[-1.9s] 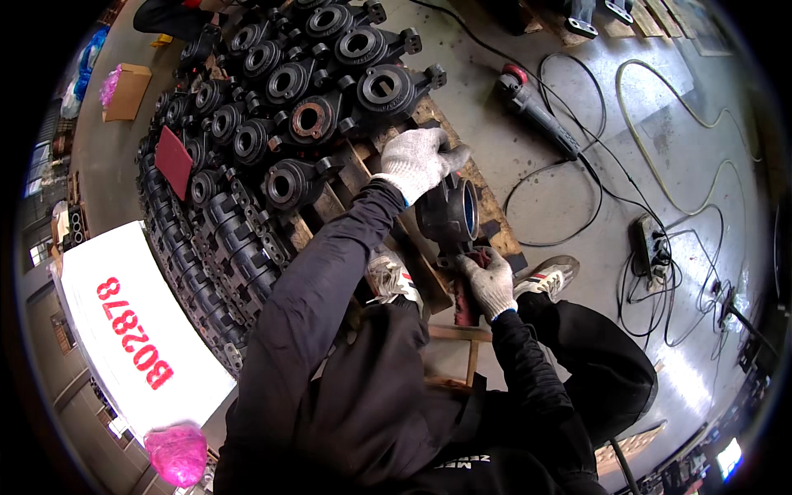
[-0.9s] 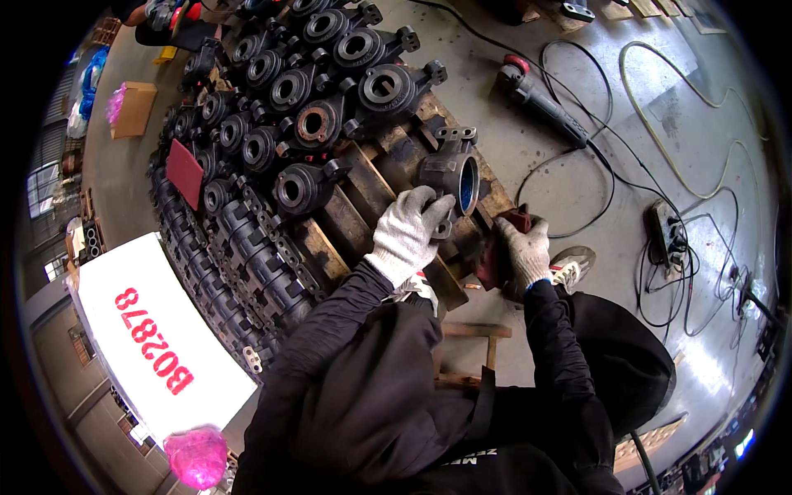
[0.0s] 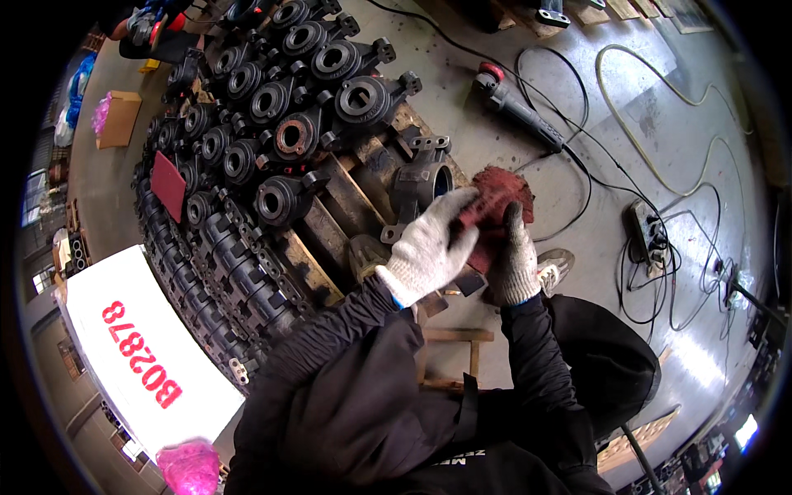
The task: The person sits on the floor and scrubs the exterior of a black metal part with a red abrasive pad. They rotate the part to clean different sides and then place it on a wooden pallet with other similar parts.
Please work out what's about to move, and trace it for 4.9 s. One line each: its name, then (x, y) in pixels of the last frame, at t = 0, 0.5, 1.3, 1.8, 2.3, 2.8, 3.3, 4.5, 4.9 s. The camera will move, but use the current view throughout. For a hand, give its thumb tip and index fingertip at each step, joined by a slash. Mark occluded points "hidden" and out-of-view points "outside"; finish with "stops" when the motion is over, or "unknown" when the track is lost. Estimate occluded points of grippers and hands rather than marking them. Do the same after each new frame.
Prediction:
black metal bearing housing: (422, 188) (422, 188) (422, 188) (422, 188) (425, 192) (433, 209) (426, 199) (426, 210) (438, 203)
red abrasive pad: (495, 210) (467, 202) (474, 226) (503, 233) (474, 242) (466, 259) (466, 241) (465, 263) (475, 261)
left hand: (475, 233)/(469, 192) (452, 205)/(457, 183) (457, 244)/(461, 215) (437, 256)/(440, 203) (440, 232)/(387, 211) (430, 268)/(384, 210) (418, 254)/(386, 217) (443, 266)/(390, 229) (438, 222)/(374, 186)
right hand: (514, 206)/(493, 195) (461, 236)/(468, 199) (471, 238)/(502, 196) (498, 222)/(501, 210) (474, 220)/(479, 213) (467, 234)/(474, 232) (471, 211)/(477, 211) (467, 233)/(465, 235) (479, 234)/(475, 233)

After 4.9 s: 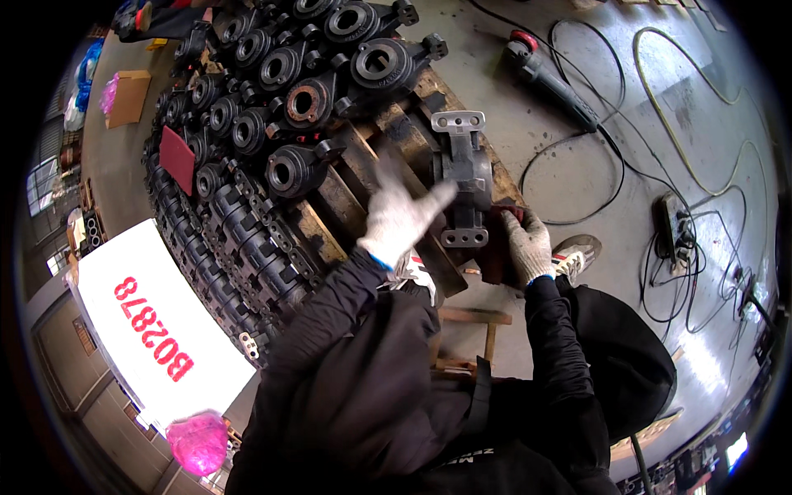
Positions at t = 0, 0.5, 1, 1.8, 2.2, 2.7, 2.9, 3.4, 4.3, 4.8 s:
black metal bearing housing: (464, 179) (460, 195) (453, 183) (440, 145) (438, 144) (445, 136) stops
red abrasive pad: (499, 240) (482, 257) (479, 237) (469, 108) (471, 108) (494, 128) (490, 128) (475, 118) (477, 109) (470, 98)
left hand: (462, 198)/(393, 156) (492, 140)/(461, 130) (447, 137)/(426, 143) (454, 96)/(430, 93) (454, 97)/(429, 90) (460, 85)/(437, 80) (461, 88)/(439, 80) (457, 87)/(434, 81) (463, 85)/(443, 76) (458, 89)/(435, 83)
right hand: (504, 212)/(500, 210) (495, 227)/(491, 222) (498, 213)/(494, 208) (472, 111)/(476, 97) (474, 111)/(474, 93) (501, 102)/(487, 92) (500, 107)/(489, 97) (476, 109)/(474, 97) (482, 111)/(477, 91) (473, 111)/(467, 88)

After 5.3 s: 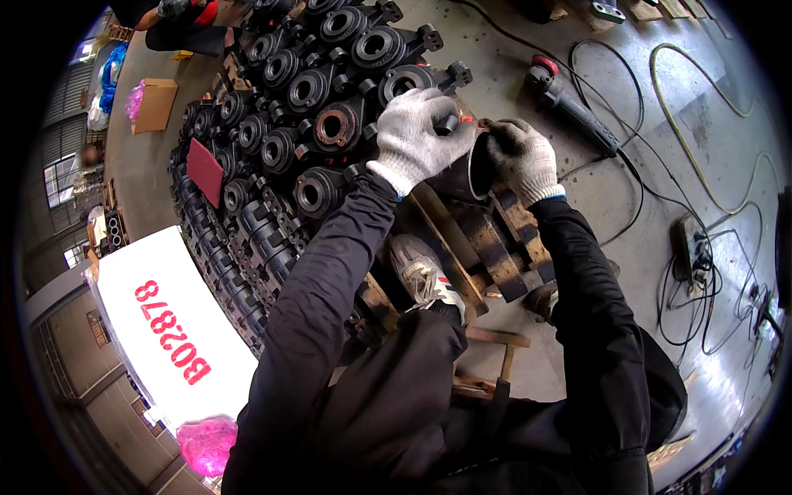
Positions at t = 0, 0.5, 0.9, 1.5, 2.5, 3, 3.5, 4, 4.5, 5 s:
black metal bearing housing: (460, 174) (469, 175) (465, 184) (469, 188) (447, 167) (458, 168) (453, 174) (463, 178) (468, 183) (468, 193)
red abrasive pad: (488, 134) (508, 193) (492, 138) (521, 221) (488, 167) (497, 194) (474, 129) (513, 204) (515, 212) (492, 179)
left hand: (471, 123)/(452, 122) (475, 123)/(457, 124) (474, 133)/(455, 135) (478, 135)/(459, 139) (433, 131)/(418, 137) (447, 129)/(435, 133) (442, 136)/(431, 139) (449, 133)/(438, 138) (461, 138)/(446, 143) (466, 148)/(449, 157)
right hand: (491, 143)/(491, 127) (497, 170)/(502, 169) (497, 149)/(499, 135) (497, 183)/(503, 184) (479, 147)/(480, 138) (489, 168)/(495, 167) (475, 147)/(471, 127) (491, 170)/(502, 169) (493, 178)/(501, 176) (492, 157)/(503, 149)

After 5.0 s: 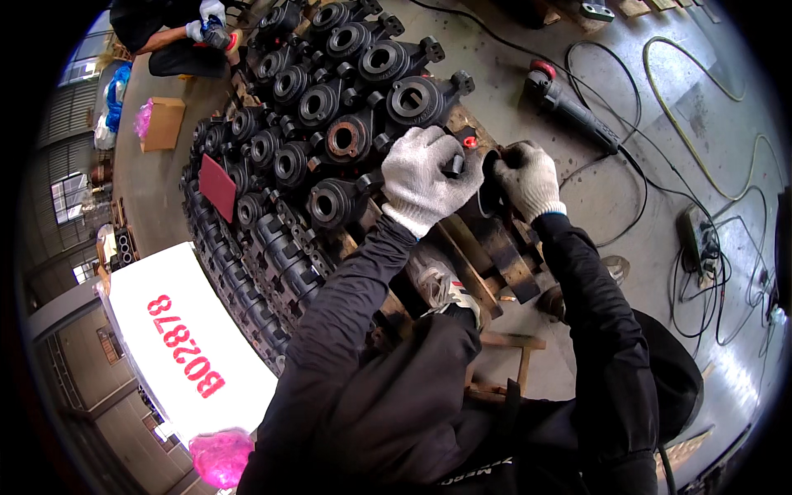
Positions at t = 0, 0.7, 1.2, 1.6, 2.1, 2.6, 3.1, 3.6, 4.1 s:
red abrasive pad: (499, 183) (512, 203) (514, 215) (519, 219) (490, 141) (516, 214) (525, 127) (511, 184) (536, 146)
left hand: (472, 153)/(456, 161) (480, 147)/(463, 156) (464, 152)/(449, 158) (468, 147)/(453, 154) (468, 148)/(451, 157) (482, 145)/(467, 151) (480, 148)/(466, 147) (491, 155)/(473, 157) (486, 158)/(478, 150)
right hand: (497, 162)/(507, 154) (502, 174)/(511, 166) (496, 173)/(504, 168) (497, 184)/(506, 178) (495, 156)/(498, 138) (504, 182)/(511, 174) (502, 167)/(485, 141) (511, 176)/(512, 162) (511, 176)/(500, 150)

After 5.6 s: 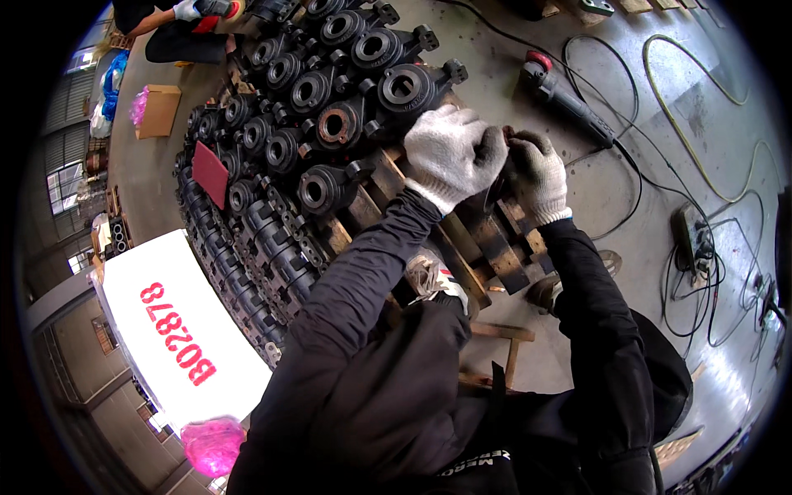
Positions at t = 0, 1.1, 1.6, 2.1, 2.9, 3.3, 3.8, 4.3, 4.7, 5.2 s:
black metal bearing housing: (485, 192) (475, 181) (453, 168) (458, 170) (450, 178) (446, 168) (452, 176) (468, 174) (471, 206) (470, 210)
red abrasive pad: (510, 142) (494, 131) (502, 196) (509, 201) (481, 109) (501, 184) (487, 162) (511, 193) (502, 249) (501, 254)
left hand: (494, 132)/(486, 136) (473, 116)/(465, 125) (429, 118)/(425, 129) (442, 110)/(433, 128) (427, 115)/(423, 119) (416, 118)/(413, 132) (430, 119)/(426, 131) (462, 104)/(452, 118) (480, 137)/(467, 150) (493, 140)/(478, 148)
right hand: (509, 158)/(513, 143) (498, 149)/(493, 131) (484, 158)/(494, 152) (491, 156)/(496, 146) (469, 149)/(453, 125) (484, 162)/(489, 153) (485, 155)/(486, 139) (499, 164)/(503, 154) (491, 216)/(496, 215) (492, 210)/(500, 212)

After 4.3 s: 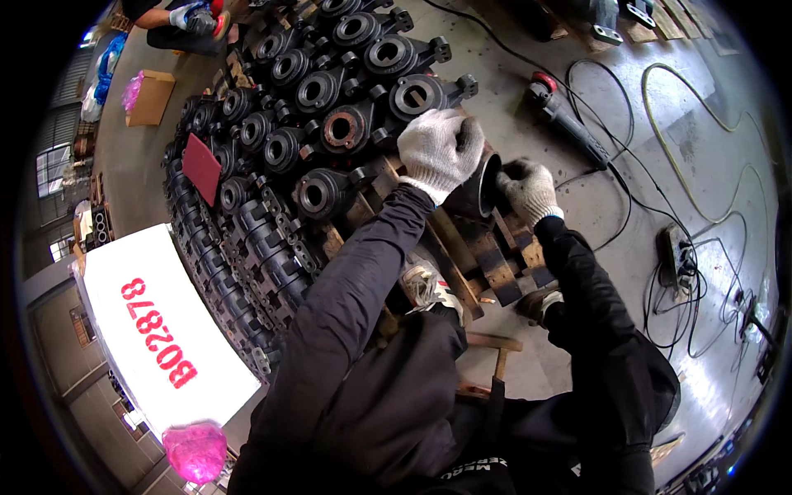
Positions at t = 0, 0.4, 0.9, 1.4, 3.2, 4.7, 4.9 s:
black metal bearing housing: (474, 189) (473, 220) (471, 223) (467, 221) (461, 225) (464, 203) (468, 196)
red abrasive pad: (507, 208) (495, 261) (493, 266) (492, 248) stops
left hand: (474, 120)/(462, 133) (486, 153)/(472, 165) (497, 157)/(482, 163) (480, 147)/(467, 158) (475, 158)/(461, 168) (448, 216)/(445, 188) (456, 242)/(449, 185)
right hand: (498, 179)/(502, 170) (486, 229)/(490, 228) (486, 223)/(493, 225) (491, 209)/(498, 205) (486, 211)/(496, 210) (494, 225)/(496, 224) (500, 226)/(501, 224)

